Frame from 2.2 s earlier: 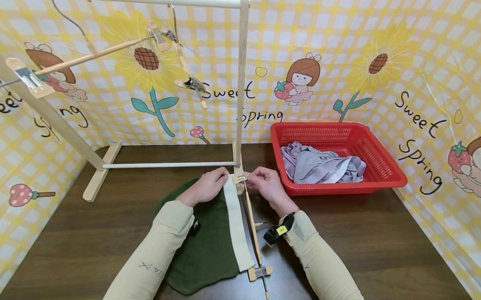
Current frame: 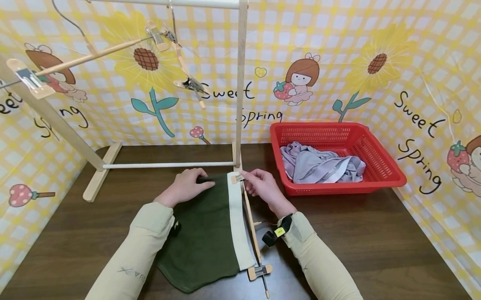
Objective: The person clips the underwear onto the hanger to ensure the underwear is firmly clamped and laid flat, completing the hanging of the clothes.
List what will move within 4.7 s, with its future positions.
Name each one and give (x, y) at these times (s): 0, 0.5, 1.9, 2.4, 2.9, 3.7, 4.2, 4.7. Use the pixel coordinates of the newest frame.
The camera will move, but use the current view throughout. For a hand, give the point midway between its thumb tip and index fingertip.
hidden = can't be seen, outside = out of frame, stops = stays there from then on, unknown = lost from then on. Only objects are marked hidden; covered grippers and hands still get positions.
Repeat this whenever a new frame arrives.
dark green underwear with white waistband: (204, 232) (202, 229) (200, 220) (198, 216) (198, 216) (195, 213) stops
wooden clip hanger: (251, 224) (252, 222) (247, 217) (247, 217) (247, 217) (247, 218) (247, 214) (248, 212)
left hand: (204, 180) (183, 181) (190, 175) (206, 192) (223, 231) (229, 246) (229, 251) (224, 246)
right hand: (237, 175) (239, 176) (240, 174) (240, 192) (251, 230) (250, 255) (254, 245) (254, 250)

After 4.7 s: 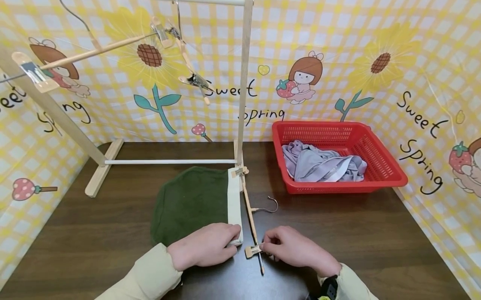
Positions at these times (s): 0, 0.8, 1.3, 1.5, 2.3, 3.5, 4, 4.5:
dark green underwear with white waistband: (197, 208) (193, 210) (192, 210) (190, 212) (191, 215) (186, 216) (184, 212) (181, 214)
wooden clip hanger: (249, 210) (248, 207) (244, 205) (242, 205) (242, 205) (239, 204) (235, 204) (231, 213)
left hand: (225, 243) (227, 245) (229, 248) (229, 252) (231, 252) (235, 212) (233, 200) (229, 206)
right hand: (255, 247) (255, 244) (254, 240) (253, 237) (253, 232) (251, 228) (243, 234) (231, 247)

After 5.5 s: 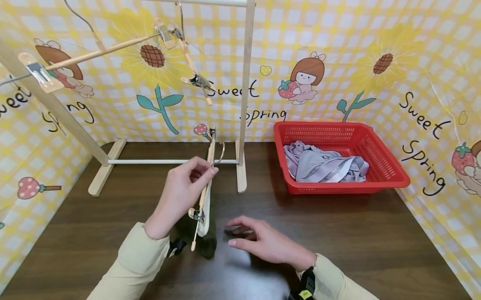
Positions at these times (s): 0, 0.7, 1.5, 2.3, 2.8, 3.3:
dark green underwear with white waistband: (206, 223) (196, 176) (180, 173) (170, 173) (142, 175) (116, 175)
wooden clip hanger: (206, 183) (180, 162) (158, 160) (143, 159) (110, 157) (78, 152)
left hand: (208, 170) (179, 152) (155, 152) (140, 152) (104, 147) (73, 141)
right hand: (220, 231) (231, 182) (239, 106) (235, 88) stops

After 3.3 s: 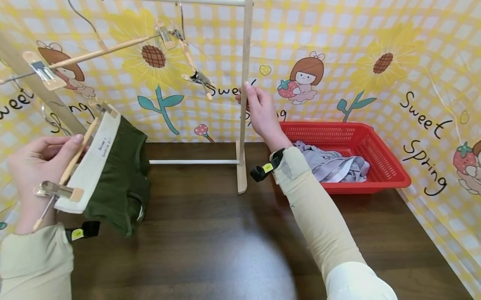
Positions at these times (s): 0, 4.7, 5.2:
dark green underwear with white waistband: (116, 173) (74, 108) (74, 108)
wooden clip hanger: (80, 150) (34, 51) (34, 51)

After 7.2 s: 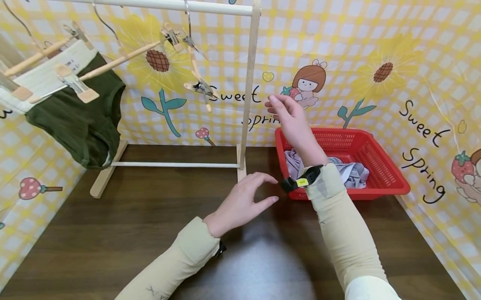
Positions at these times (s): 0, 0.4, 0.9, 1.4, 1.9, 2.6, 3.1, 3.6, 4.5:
light gray-lavender underwear: (344, 173) (344, 173) (344, 173) (344, 173) (344, 173) (312, 174) (316, 170) (323, 163) (309, 160)
left hand: (269, 190) (285, 194) (290, 190) (290, 190) (290, 190) (290, 190) (290, 190) (290, 190) (272, 157)
right hand: (261, 98) (277, 100) (297, 104) (308, 122) (306, 150) (305, 164) (308, 153) (307, 135) (297, 118)

